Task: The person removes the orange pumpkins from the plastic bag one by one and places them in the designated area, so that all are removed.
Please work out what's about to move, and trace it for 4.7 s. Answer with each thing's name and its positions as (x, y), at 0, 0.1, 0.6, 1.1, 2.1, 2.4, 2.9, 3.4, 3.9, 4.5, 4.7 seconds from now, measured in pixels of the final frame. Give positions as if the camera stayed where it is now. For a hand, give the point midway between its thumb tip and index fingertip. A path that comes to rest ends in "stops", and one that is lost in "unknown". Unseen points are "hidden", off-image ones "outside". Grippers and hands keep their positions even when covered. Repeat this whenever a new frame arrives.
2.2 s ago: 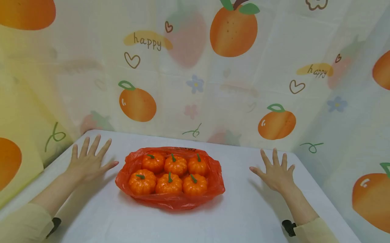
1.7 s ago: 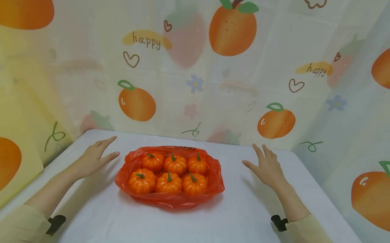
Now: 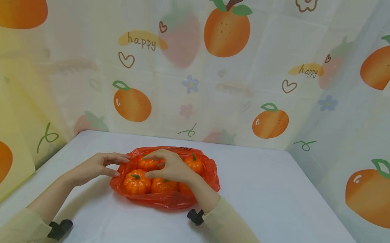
small orange pumpkin with green stem: (137, 183) (137, 183) (137, 183) (137, 183) (136, 184) (136, 183) (136, 183) (136, 181) (140, 173) (159, 162) (167, 159)
right hand: (141, 166) (139, 167) (131, 174) (131, 178) (132, 181) (132, 181) (132, 181) (131, 177) (136, 171) (153, 160) (160, 157)

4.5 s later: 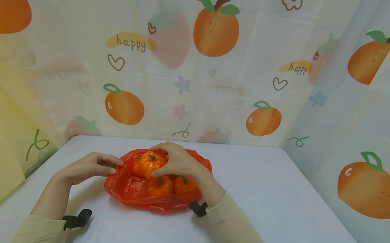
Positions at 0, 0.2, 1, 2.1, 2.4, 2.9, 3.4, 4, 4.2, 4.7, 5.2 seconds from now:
small orange pumpkin with green stem: (152, 164) (160, 161) (185, 152) (215, 148) (220, 149) (226, 153) (229, 156) stops
right hand: (147, 162) (154, 159) (180, 149) (210, 144) (215, 145) (222, 148) (224, 151) stops

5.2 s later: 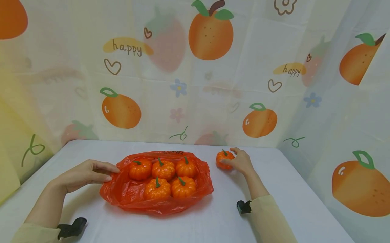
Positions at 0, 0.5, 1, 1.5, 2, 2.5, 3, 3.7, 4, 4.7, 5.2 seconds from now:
right hand: (222, 154) (225, 143) (218, 139) (209, 139) (196, 142) (181, 152) (168, 164) (157, 172) (154, 174) (151, 181) (152, 186)

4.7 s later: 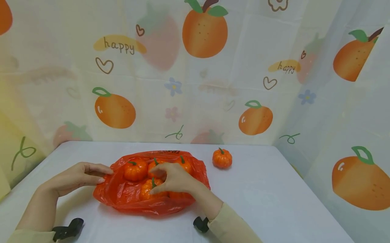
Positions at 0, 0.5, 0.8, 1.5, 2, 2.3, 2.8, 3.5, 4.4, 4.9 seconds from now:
small orange pumpkin with green stem: (154, 190) (154, 190) (153, 190) (153, 189) (153, 187) (153, 183) (158, 176) (162, 173) (178, 160) (188, 156)
right hand: (146, 182) (148, 186) (149, 187) (149, 188) (148, 184) (150, 180) (153, 174) (158, 171) (173, 158) (182, 154)

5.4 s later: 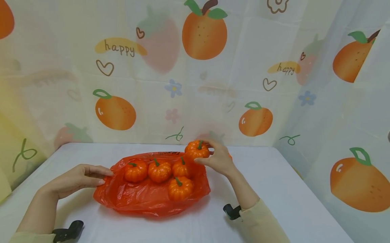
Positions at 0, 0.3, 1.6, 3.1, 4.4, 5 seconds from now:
small orange pumpkin with green stem: (197, 153) (207, 149) (239, 149) (247, 158) (245, 161) (244, 161)
right hand: (193, 150) (202, 146) (236, 145) (243, 154) (242, 157) (243, 153)

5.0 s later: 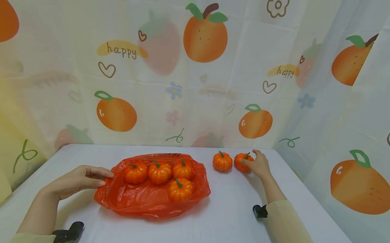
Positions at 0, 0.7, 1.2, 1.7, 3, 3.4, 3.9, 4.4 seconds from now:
right hand: (243, 155) (242, 146) (236, 145) (228, 144) (193, 159) (184, 168) (177, 177) (176, 183)

